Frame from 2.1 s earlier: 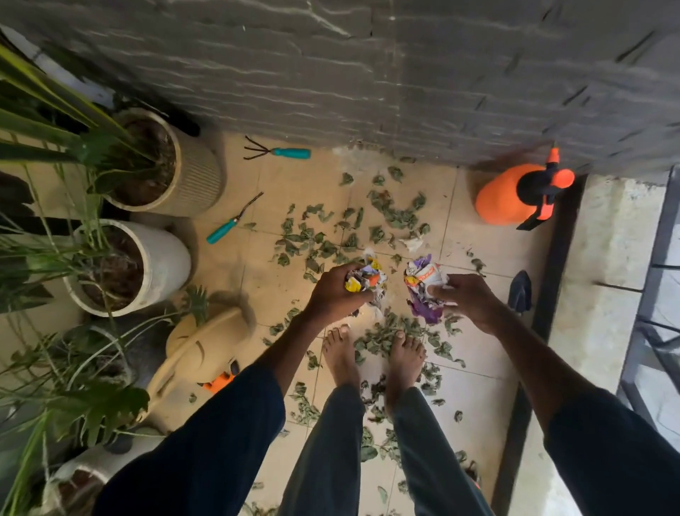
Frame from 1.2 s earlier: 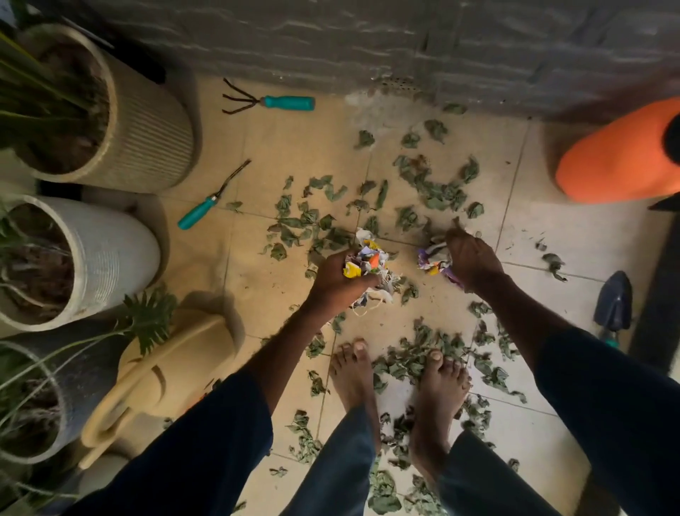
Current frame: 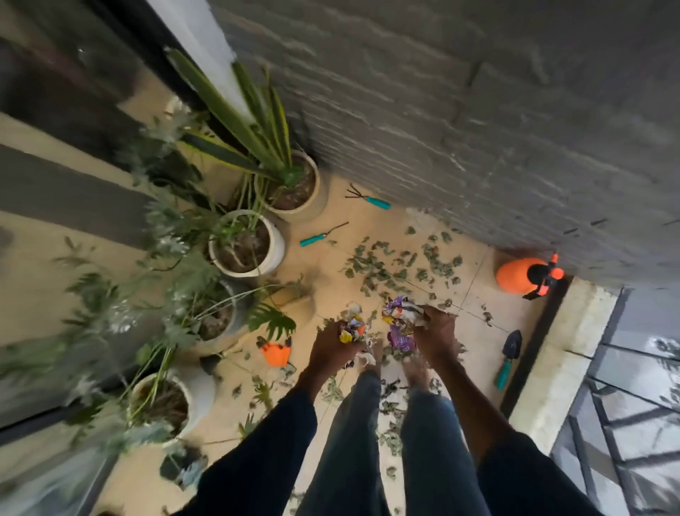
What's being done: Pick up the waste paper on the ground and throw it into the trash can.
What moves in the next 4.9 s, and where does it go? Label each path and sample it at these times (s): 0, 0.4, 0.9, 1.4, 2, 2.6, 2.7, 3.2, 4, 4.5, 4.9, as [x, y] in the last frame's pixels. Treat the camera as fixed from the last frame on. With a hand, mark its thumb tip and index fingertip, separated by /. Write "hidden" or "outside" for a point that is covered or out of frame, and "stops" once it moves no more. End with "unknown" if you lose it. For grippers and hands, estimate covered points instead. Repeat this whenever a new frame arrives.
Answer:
crumpled white, yellow and orange paper scraps: [353, 330] [329, 373] [274, 488] outside outside outside outside outside outside stops
crumpled purple and white paper scraps: [402, 322] [386, 340] [310, 406] outside outside outside outside outside outside stops
left hand: [365, 347]/[358, 343] [337, 407]/[327, 404] outside outside outside outside outside outside outside outside unknown
right hand: [421, 325]/[413, 310] [387, 351]/[392, 351] [287, 474]/[290, 476] outside outside outside outside outside outside outside outside

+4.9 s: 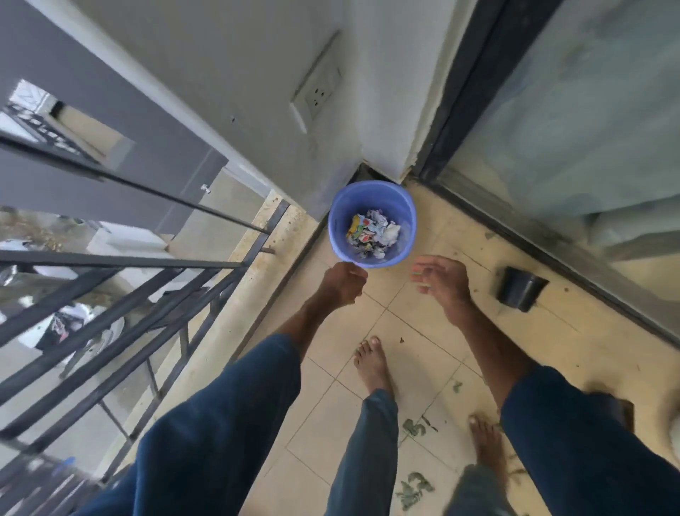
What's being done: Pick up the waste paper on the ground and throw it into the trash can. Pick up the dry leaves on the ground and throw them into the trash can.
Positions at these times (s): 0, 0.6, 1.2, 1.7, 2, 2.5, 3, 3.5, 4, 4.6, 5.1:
handful of dry green leaves: hidden hidden hidden [419, 433] [419, 433] [419, 433] [421, 446] [438, 479] [449, 498] [442, 490] [449, 495]
right hand: [424, 274]/[414, 263] [538, 350]/[530, 331] [617, 495]/[613, 474] outside outside unknown

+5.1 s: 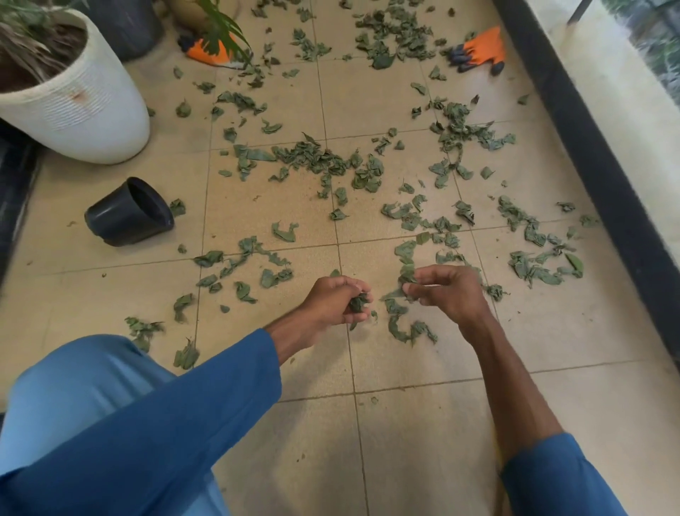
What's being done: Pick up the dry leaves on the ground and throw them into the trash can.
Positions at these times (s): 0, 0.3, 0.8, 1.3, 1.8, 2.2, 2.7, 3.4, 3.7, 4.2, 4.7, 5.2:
handful of dry green leaves: [358, 303] [362, 283] [361, 281] [360, 285] [354, 296] [355, 293] [330, 283] [326, 283] [325, 293] [322, 287] [328, 290] [338, 284]
left hand: [356, 288]/[368, 292] [361, 254]/[381, 278] [353, 257]/[363, 281] [381, 267]/[377, 272] [363, 291]/[377, 282] [364, 256]/[375, 285] [332, 261]/[339, 277] [323, 271]/[345, 263] [331, 282]/[351, 260] [335, 272]/[325, 283] [333, 247]/[350, 276] [337, 267]/[344, 280]
right hand: [406, 289]/[413, 279] [363, 296]/[364, 283] [396, 283]/[397, 262] [394, 328]/[406, 327] [402, 290]/[406, 282] [363, 285]/[360, 275] [383, 313]/[388, 300] [361, 322]/[362, 297] [362, 324]/[356, 325] [365, 285]/[366, 278] [332, 276]/[328, 269] [405, 313]/[407, 307]

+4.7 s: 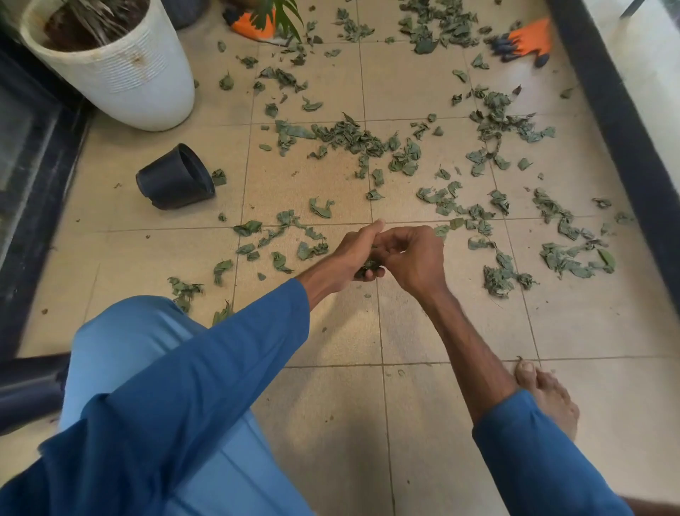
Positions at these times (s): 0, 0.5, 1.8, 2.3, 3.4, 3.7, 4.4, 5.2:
handful of dry green leaves: [371, 263] [379, 258] [420, 268] [428, 270] [420, 261] [411, 258] [412, 258] [404, 249]
left hand: [379, 222]/[392, 251] [379, 242]/[386, 255] [423, 250]/[428, 267] [432, 254]/[436, 270] [434, 225]/[442, 259] [413, 233]/[421, 253] [420, 235]/[424, 255] [413, 220]/[422, 235]
right hand: [377, 249]/[374, 242] [439, 293]/[440, 288] [494, 273]/[500, 267] [497, 271]/[500, 269] [437, 257]/[432, 249] [439, 255]/[419, 243] [486, 295]/[481, 291] [419, 246]/[413, 229]

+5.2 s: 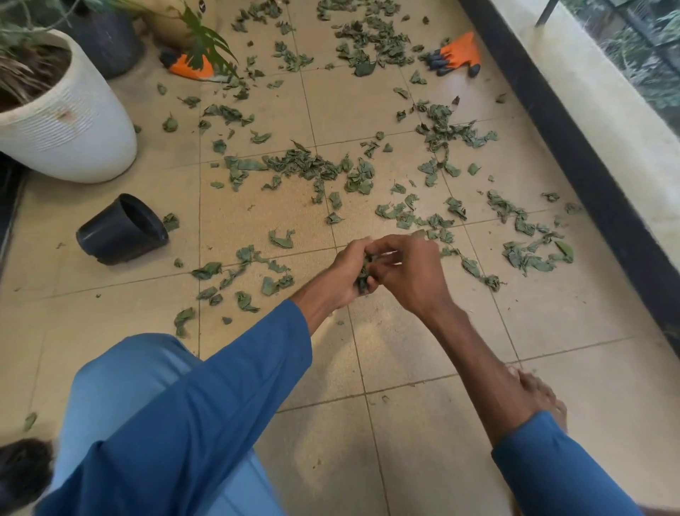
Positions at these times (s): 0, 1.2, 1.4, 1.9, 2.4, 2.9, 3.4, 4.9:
handful of dry green leaves: [365, 272] [371, 265] [373, 263] [366, 271] [370, 266] [332, 250] [224, 249] [132, 284]
left hand: [371, 242]/[381, 256] [379, 247]/[379, 255] [381, 247]/[381, 254] [377, 254]/[376, 263] [377, 247]/[380, 258] [328, 226]/[342, 242] [216, 225]/[227, 242] [126, 280]/[138, 293]
right hand: [379, 268]/[371, 252] [485, 299]/[485, 296] [482, 304]/[473, 294] [474, 283]/[461, 279] [423, 267]/[429, 252] [345, 249]/[336, 238] [234, 253]/[218, 245] [272, 298]/[271, 298]

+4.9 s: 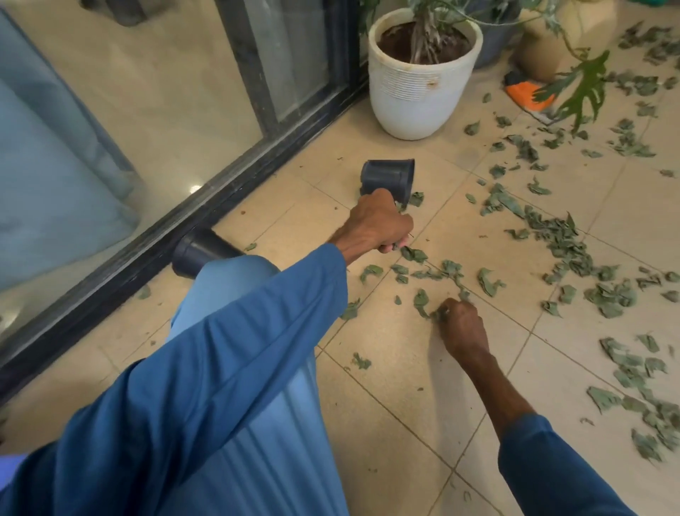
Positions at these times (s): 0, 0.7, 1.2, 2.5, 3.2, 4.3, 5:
handful of dry green leaves: [398, 232] [384, 227] [364, 220] [383, 172] [349, 178] [288, 194] [309, 218]
left hand: [397, 226]/[396, 240] [385, 222]/[382, 237] [365, 220]/[364, 235] [395, 137]/[395, 183] [344, 158]/[343, 187] [291, 182]/[291, 196] [319, 202]/[311, 217]
right hand: [443, 317]/[441, 316] [421, 306]/[420, 306] [400, 308]/[401, 307] [360, 182]/[357, 173] [340, 200]/[331, 193] [357, 310]/[348, 308] [363, 364]/[354, 357]

